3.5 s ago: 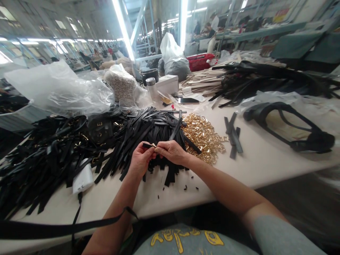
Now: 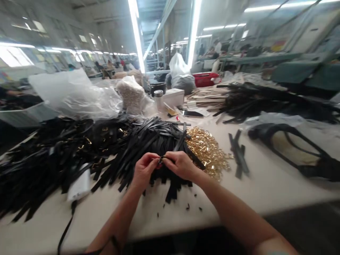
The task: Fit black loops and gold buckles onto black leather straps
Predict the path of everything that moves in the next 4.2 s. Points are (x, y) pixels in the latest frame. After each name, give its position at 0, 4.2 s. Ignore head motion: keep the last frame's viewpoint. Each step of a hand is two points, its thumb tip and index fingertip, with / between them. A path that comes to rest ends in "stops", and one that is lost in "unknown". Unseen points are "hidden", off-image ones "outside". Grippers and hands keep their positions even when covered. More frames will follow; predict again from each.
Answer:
black leather strap with gold buckle: (161, 159) (179, 133)
left hand: (161, 159)/(162, 157) (136, 150)/(135, 147)
right hand: (167, 160)/(171, 166) (180, 140)/(180, 147)

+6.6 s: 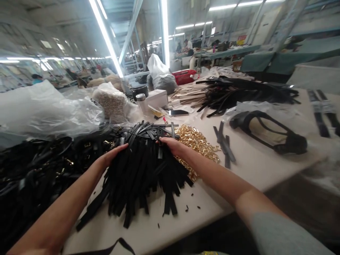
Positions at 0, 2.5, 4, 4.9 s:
black leather strap with gold buckle: (160, 147) (266, 91) (154, 133) (132, 137)
large bundle of black straps: (144, 164) (221, 138) stops
smaller bundle of black straps: hidden (143, 153) (133, 149) (132, 157)
left hand: (129, 145)/(132, 153) (178, 224)/(176, 180) (121, 142)/(118, 143) (132, 135)/(132, 140)
right hand: (159, 139)/(157, 143) (272, 88)/(249, 101) (151, 133)/(153, 137) (130, 135)/(132, 139)

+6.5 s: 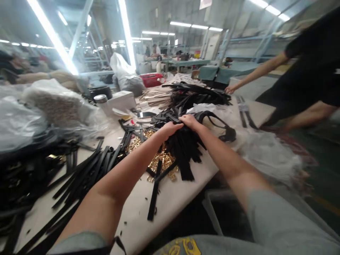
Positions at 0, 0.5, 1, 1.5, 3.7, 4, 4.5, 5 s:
black leather strap with gold buckle: (163, 107) (176, 103) (128, 200) (159, 180) (121, 139) (117, 154) (113, 160) (117, 161)
smaller bundle of black straps: (181, 138) (172, 132) stops
handful of loose black straps: (88, 177) (82, 190) (81, 186) (83, 184) (83, 182) (76, 186) (56, 190) (64, 182)
left hand: (185, 125)/(182, 127) (98, 161)/(91, 148) (102, 205)/(93, 185) (105, 203)/(98, 183) unknown
right hand: (179, 119)/(180, 124) (174, 105)/(170, 106) (129, 213)/(128, 224) (164, 196)/(163, 196) (122, 146)/(122, 151) (121, 159)/(123, 159) (119, 165)/(122, 165) (119, 164)/(124, 163)

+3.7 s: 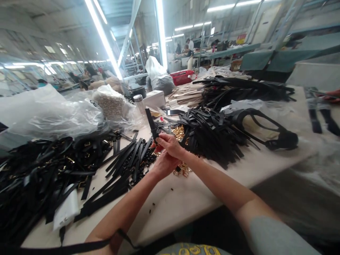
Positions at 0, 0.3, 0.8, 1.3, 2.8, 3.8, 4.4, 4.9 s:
black leather strap with gold buckle: (154, 132) (149, 145) (146, 150) (149, 151) (147, 151) (151, 157) stops
handful of loose black straps: (126, 161) (123, 163) (110, 164) (112, 159) stops
small black loop: hidden hidden hidden (146, 164) (148, 157) (151, 158) stops
right hand: (155, 138)/(154, 142) (153, 149)/(153, 150) (150, 154)/(153, 155) (151, 154)/(154, 154) (151, 154)/(153, 155) (154, 160)/(155, 161) (152, 161)/(153, 161) (156, 164)/(149, 160)

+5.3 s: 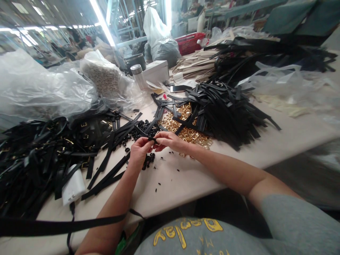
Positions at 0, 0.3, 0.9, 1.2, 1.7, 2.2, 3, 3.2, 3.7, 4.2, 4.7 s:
black leather strap with gold buckle: (152, 139) (151, 136) (150, 142) (148, 137) (149, 138) (151, 139) (151, 138) (152, 137) (127, 135) hidden hidden
left hand: (155, 141)/(152, 142) (147, 137)/(146, 140) (155, 141)/(153, 139) (148, 137)/(149, 136) (149, 138)/(150, 137) (153, 137)/(153, 137) (153, 138)/(153, 137) (154, 138)/(155, 138) (126, 132)/(129, 135) (66, 138)/(69, 139) (143, 137)/(142, 135)

